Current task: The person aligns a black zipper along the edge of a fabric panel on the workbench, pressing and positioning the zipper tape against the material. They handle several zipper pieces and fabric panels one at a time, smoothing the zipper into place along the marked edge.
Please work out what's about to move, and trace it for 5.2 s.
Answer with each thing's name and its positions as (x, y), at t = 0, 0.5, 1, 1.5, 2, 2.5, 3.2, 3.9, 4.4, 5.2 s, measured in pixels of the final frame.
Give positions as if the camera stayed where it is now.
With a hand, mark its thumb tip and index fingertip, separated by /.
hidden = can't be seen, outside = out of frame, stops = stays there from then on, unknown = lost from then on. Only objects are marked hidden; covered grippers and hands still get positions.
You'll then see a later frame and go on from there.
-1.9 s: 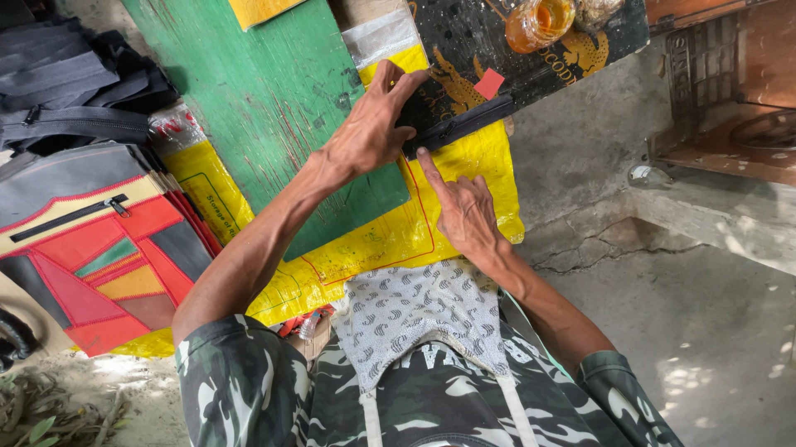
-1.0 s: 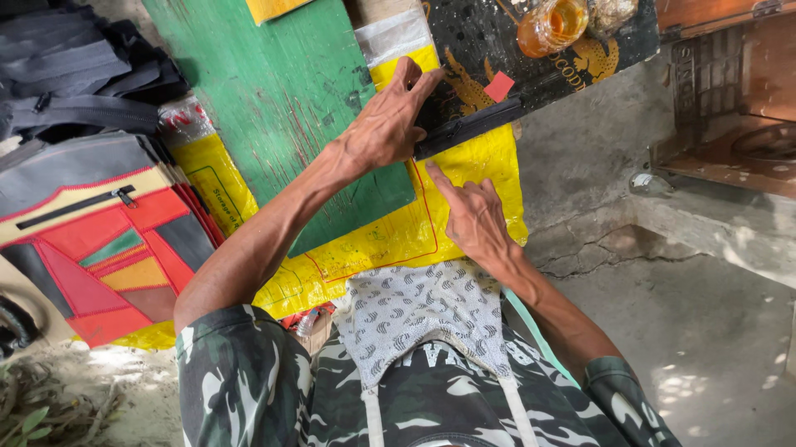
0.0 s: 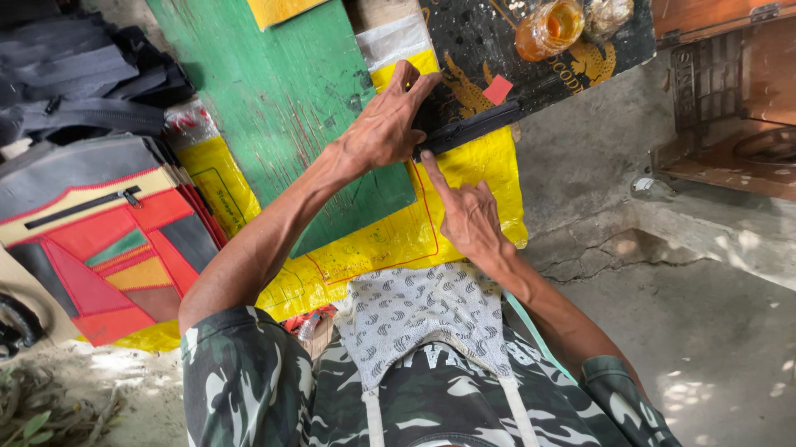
left hand: (416, 143)/(435, 74) (416, 137)/(439, 68) (417, 138)/(438, 71) (416, 137)/(436, 68) (417, 140)/(436, 70) (415, 141)/(435, 72) (416, 140)/(435, 70) (415, 141)/(433, 71) (412, 141)/(432, 71) (424, 119)/(437, 98)
right hand: (451, 207)/(428, 155) (606, 55)/(579, 36) (612, 42)/(583, 48) (532, 141)/(520, 110) (535, 151)/(520, 112) (527, 159)/(509, 120) (624, 55)/(590, 35) (663, 80)/(649, 79) (505, 155)/(506, 121) (480, 174)/(472, 137)

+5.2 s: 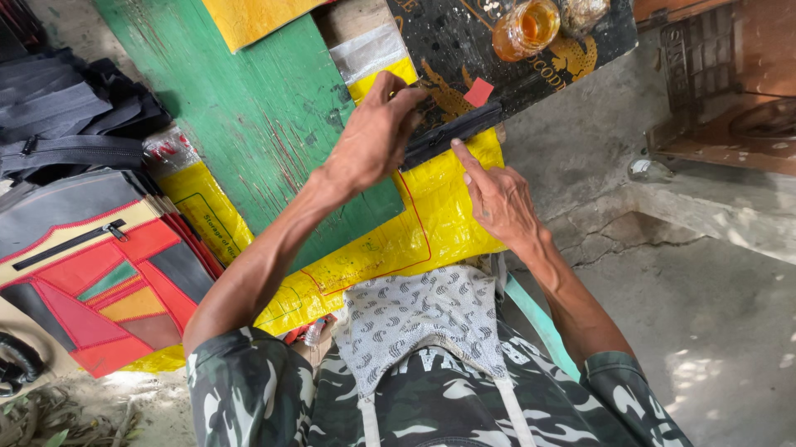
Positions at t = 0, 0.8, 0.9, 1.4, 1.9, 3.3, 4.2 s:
left hand: (409, 127)/(420, 106) (438, 149)/(432, 143) (439, 150)/(434, 143) (437, 151)/(433, 144) (435, 154)/(431, 146) (431, 152)/(428, 142) (434, 155)/(438, 136)
right hand: (469, 176)/(457, 140) (592, 80)/(569, 61) (588, 64)/(558, 44) (582, 40)/(548, 44) (489, 177)/(480, 145) (450, 213)/(424, 195) (445, 147)/(450, 86)

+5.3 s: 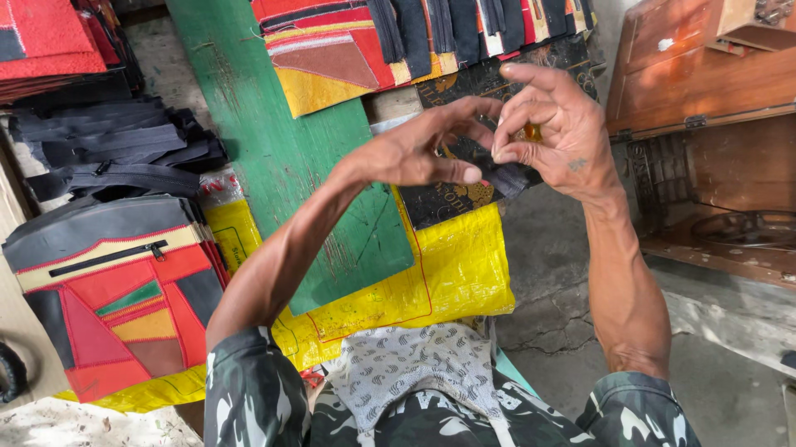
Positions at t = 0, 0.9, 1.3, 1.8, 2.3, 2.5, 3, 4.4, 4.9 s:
black zipper: (495, 161) (486, 111) (493, 110) outside outside outside outside outside outside
left hand: (482, 179)/(502, 109) (478, 133)/(479, 95) (486, 134)/(482, 98) (476, 84)/(448, 22) (380, 82)/(366, 46) (373, 85)/(359, 50) (379, 79)/(365, 50) (297, 193)/(305, 198) (192, 154)/(188, 121)
right hand: (494, 160)/(508, 69) (531, 124)/(580, 85) (501, 124)/(562, 81) outside outside outside outside (467, 173)/(469, 138) (421, 195)/(422, 158)

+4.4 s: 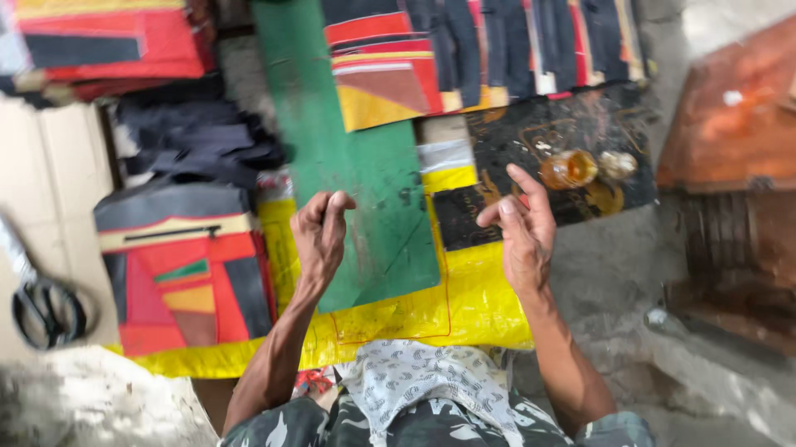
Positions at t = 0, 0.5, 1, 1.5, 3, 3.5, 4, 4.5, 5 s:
bunch of black zippers: hidden hidden hidden (192, 115) (469, 179) (480, 166) (476, 178) stops
black zipper: hidden hidden hidden hidden hidden hidden (503, 163) (493, 233) (519, 241)
left hand: (341, 201)/(347, 207) (255, 156)/(258, 127) (228, 137)/(227, 117) (162, 109)/(166, 103) (438, 219)/(441, 163) (466, 191)/(462, 159) (487, 180)/(473, 138) (508, 222)/(500, 234) (525, 238)/(511, 244)
right hand: (505, 202)/(511, 168) (457, 217)/(462, 183) (443, 225)/(449, 192) (455, 221)/(459, 191) (482, 204)/(503, 163) (489, 176)/(498, 131) (509, 167)/(563, 129) (570, 240)/(614, 224) (552, 263)/(583, 244)

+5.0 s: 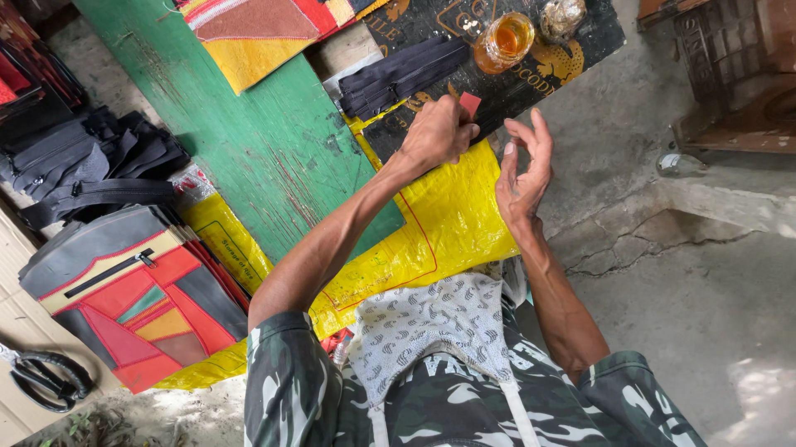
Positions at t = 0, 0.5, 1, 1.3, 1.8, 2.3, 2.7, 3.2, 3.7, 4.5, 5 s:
black zipper: (470, 134) (454, 140) (443, 154) stops
left hand: (474, 128)/(462, 141) (447, 144)/(435, 148) (414, 169)/(404, 171) (414, 168)/(401, 175) (413, 173)/(403, 177) (415, 175)/(400, 181) (416, 182)/(393, 186) (402, 173)/(398, 141) (405, 172)/(402, 140) (405, 172)/(410, 128) (404, 175)/(409, 132)
right hand: (510, 145)/(536, 111) (507, 143)/(528, 109) (481, 137)/(528, 107) (475, 135)/(527, 101) (474, 137)/(527, 101) (458, 152)/(515, 111) (424, 175)/(493, 118) (422, 187)/(488, 119) (493, 151)/(509, 114) (558, 60)/(524, 40) (547, 106)/(515, 94)

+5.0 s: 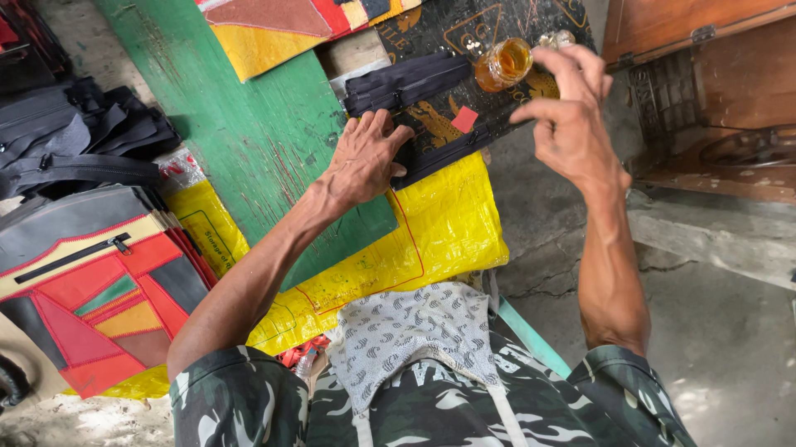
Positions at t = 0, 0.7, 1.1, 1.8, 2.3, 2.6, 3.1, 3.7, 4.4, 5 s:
right hand: (548, 116)/(521, 101) (493, 173)/(490, 145) (488, 173)/(485, 144) (440, 199)/(429, 170) (427, 212)/(417, 180) (449, 197)/(441, 163) (420, 217)/(408, 176) (429, 213)/(408, 177) (542, 83)/(528, 71) (563, 80)/(544, 85)

